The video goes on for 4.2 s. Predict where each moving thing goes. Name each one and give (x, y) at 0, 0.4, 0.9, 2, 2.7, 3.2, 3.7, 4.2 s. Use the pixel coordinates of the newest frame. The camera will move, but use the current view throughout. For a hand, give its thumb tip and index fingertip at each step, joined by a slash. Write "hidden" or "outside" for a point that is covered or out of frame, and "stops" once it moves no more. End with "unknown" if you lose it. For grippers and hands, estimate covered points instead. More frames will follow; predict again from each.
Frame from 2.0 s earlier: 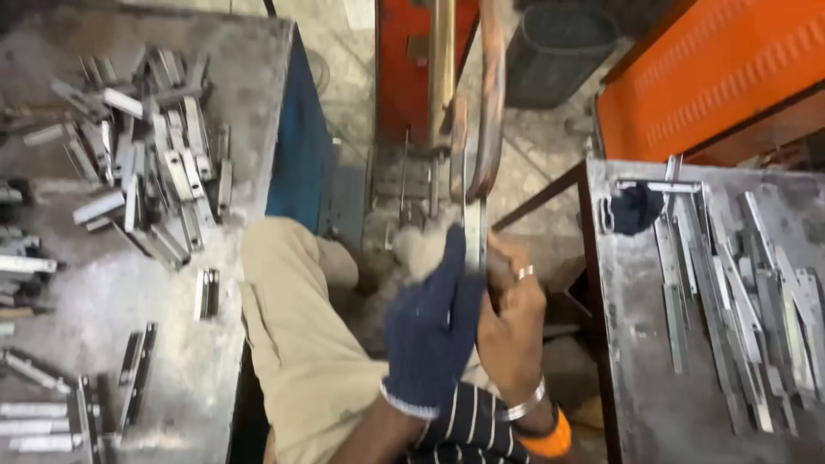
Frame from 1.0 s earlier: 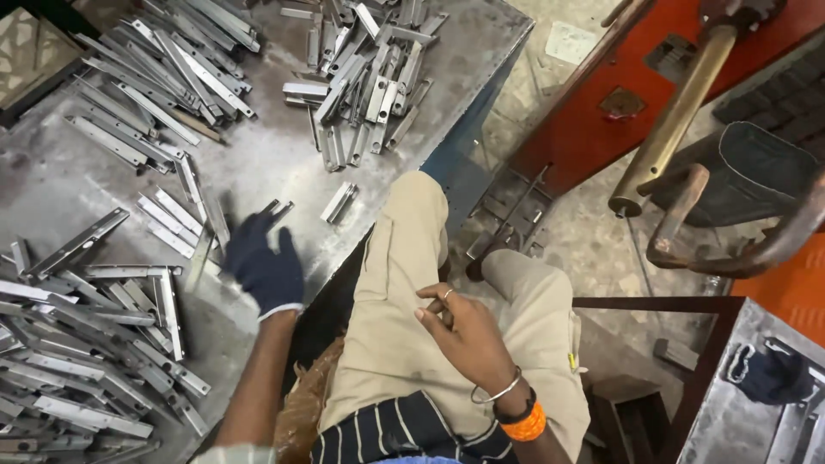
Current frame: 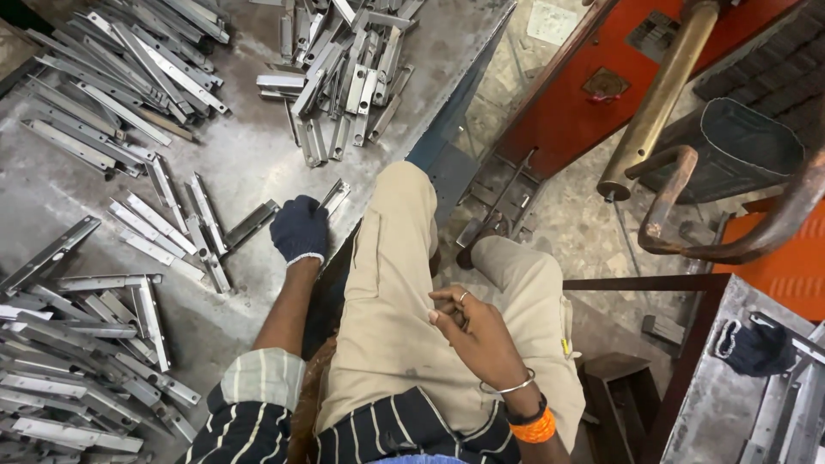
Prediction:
short metal channel: (330, 196) (322, 203) (405, 225) (467, 276) (497, 281) (525, 291) (544, 298) (554, 301)
flat metal strip: hidden hidden hidden outside (548, 294) (563, 310) (581, 318) (596, 324)
left hand: (324, 209)/(315, 210) (306, 213)/(306, 209) (380, 230)/(379, 217) (476, 314)/(486, 315) (530, 292)/(539, 288) (567, 317)/(581, 312) (573, 332)/(565, 303) (599, 340)/(609, 327)
right hand: (432, 316)/(433, 298) (430, 318)/(430, 298) (477, 276)/(479, 249) outside (541, 361)/(560, 314) (554, 359)/(561, 339) (571, 369)/(583, 357) (578, 374)/(591, 361)

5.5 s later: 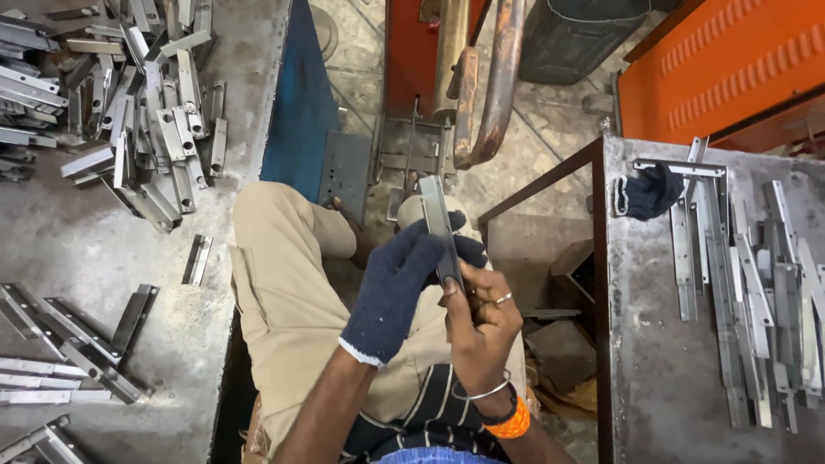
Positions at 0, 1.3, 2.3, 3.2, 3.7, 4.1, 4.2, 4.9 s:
short metal channel: (438, 228) (469, 186) (473, 129) (480, 169) (231, 247) (79, 313) stops
flat metal strip: (441, 233) (472, 191) (474, 136) (481, 176) (232, 249) (78, 319) stops
short metal channel: (197, 260) (197, 260) (197, 260) (197, 260) (197, 260) (197, 260) (197, 260) (176, 251)
left hand: (433, 239)/(458, 227) (465, 181)/(496, 180) (484, 214)/(460, 144) (467, 267)/(451, 200) (229, 264)/(248, 256) (124, 311)/(74, 305) (153, 285)/(124, 273) (170, 258)/(165, 270)
right hand: (451, 287)/(458, 272) (475, 238)/(485, 231) (468, 211)/(489, 153) (472, 251)/(488, 201) (279, 314)/(282, 274) (286, 336)/(286, 308) (293, 331)/(293, 302) (321, 311)/(324, 286)

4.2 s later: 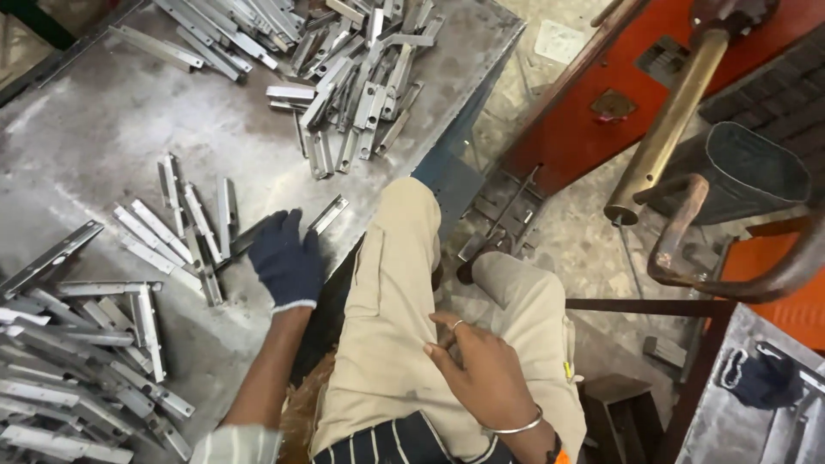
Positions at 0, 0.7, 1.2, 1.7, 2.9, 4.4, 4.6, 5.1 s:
short metal channel: (329, 215) (320, 206) (530, 348) (586, 390) (557, 367) (536, 287) (554, 307) (567, 313)
flat metal strip: hidden hidden hidden hidden outside (569, 303) (586, 324) (600, 331)
left hand: (309, 232)/(295, 211) (325, 215)/(315, 221) (552, 344)/(555, 344) (655, 428)/(666, 402) (626, 377)/(625, 370) (579, 320)/(585, 311) (587, 328)/(599, 320) (593, 342)/(608, 332)
right hand: (428, 348)/(434, 320) (467, 347)/(474, 323) (599, 371)/(592, 363) (662, 439)/(637, 445) outside (563, 362)/(570, 341) (578, 369)/(583, 355) (586, 386)/(599, 367)

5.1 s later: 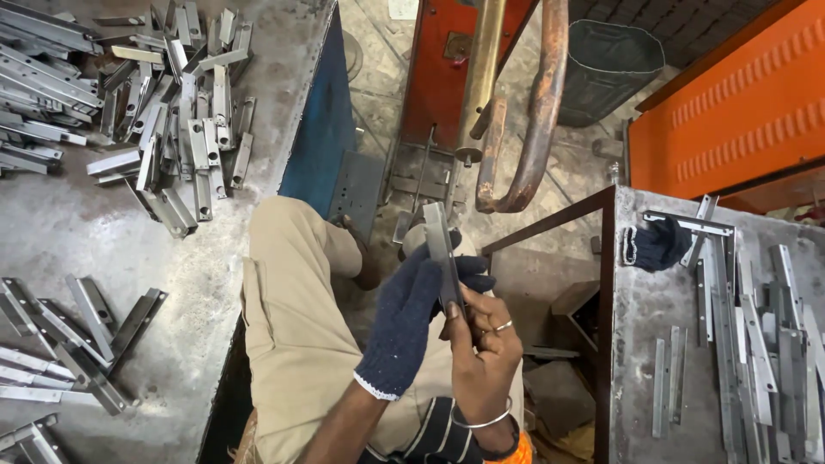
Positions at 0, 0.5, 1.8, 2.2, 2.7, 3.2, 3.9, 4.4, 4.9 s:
short metal channel: (441, 250) (452, 250) (458, 252) (455, 251) (456, 252) (452, 249) (454, 255) (499, 230) (504, 233)
flat metal strip: (443, 255) (455, 255) (460, 257) (457, 257) (459, 257) (454, 254) (456, 260) (502, 236) (507, 239)
left hand: (433, 268)/(452, 252) (446, 269)/(468, 251) (449, 278)/(458, 261) (443, 274)/(453, 262) (446, 297)/(453, 268) (444, 267)/(463, 257) (452, 272)/(472, 264) (506, 242)/(538, 248) (506, 225)/(535, 230)
right hand: (451, 310)/(457, 288) (461, 311)/(471, 293) (468, 316)/(476, 306) (467, 315)/(474, 304) (464, 314)/(472, 304) (467, 313)/(475, 301) (465, 316)/(472, 307) (513, 293)/(524, 293) (518, 298)/(531, 289)

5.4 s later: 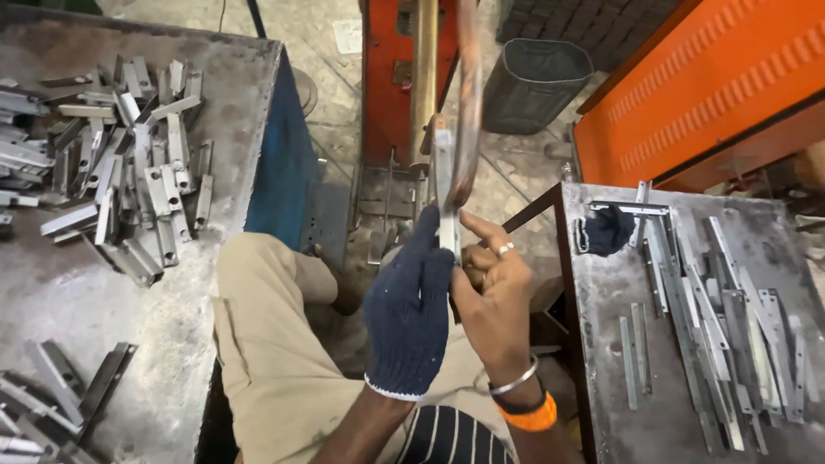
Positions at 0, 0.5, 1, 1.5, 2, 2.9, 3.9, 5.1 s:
short metal channel: (446, 188) (446, 178) (440, 198) (136, 348) (123, 375) stops
flat metal strip: (447, 193) (447, 183) (441, 203) (138, 350) (122, 379) stops
bunch of short metal channels: (132, 204) (132, 204) (132, 204) (132, 204) (132, 204) (129, 183) (160, 196) (133, 204)
left hand: (437, 252)/(429, 214) (447, 255)/(430, 203) (421, 267)/(421, 239) (141, 365)/(119, 371) (148, 334)/(124, 328) (167, 157)/(118, 135) (185, 211)/(153, 186) (165, 249)/(166, 238)
right hand: (449, 263)/(463, 216) (441, 253)/(453, 211) (441, 278)/(450, 236) (262, 371)/(263, 350) (267, 356)/(265, 339) (228, 308)/(226, 304) (205, 173)/(207, 145) (230, 212)/(233, 209)

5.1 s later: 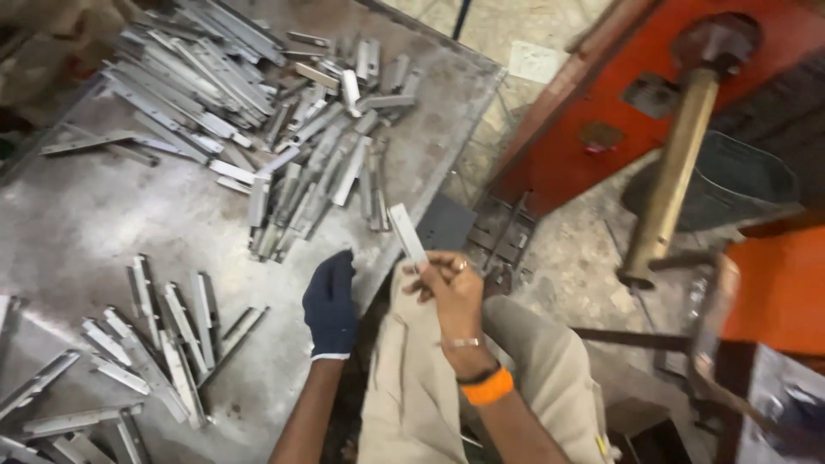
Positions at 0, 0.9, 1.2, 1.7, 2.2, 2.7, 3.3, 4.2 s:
flat metal strip: hidden outside outside outside (663, 454) outside outside outside
short metal channel with a hole: (409, 238) (644, 455) (636, 451) (623, 439) (594, 427) (645, 458) outside outside
left hand: (344, 267)/(345, 253) (635, 441)/(659, 430) (636, 431)/(651, 425) (619, 427)/(633, 413) (584, 422)/(601, 409) outside outside/(666, 463) outside
right hand: (424, 264)/(424, 259) outside outside outside outside outside outside outside

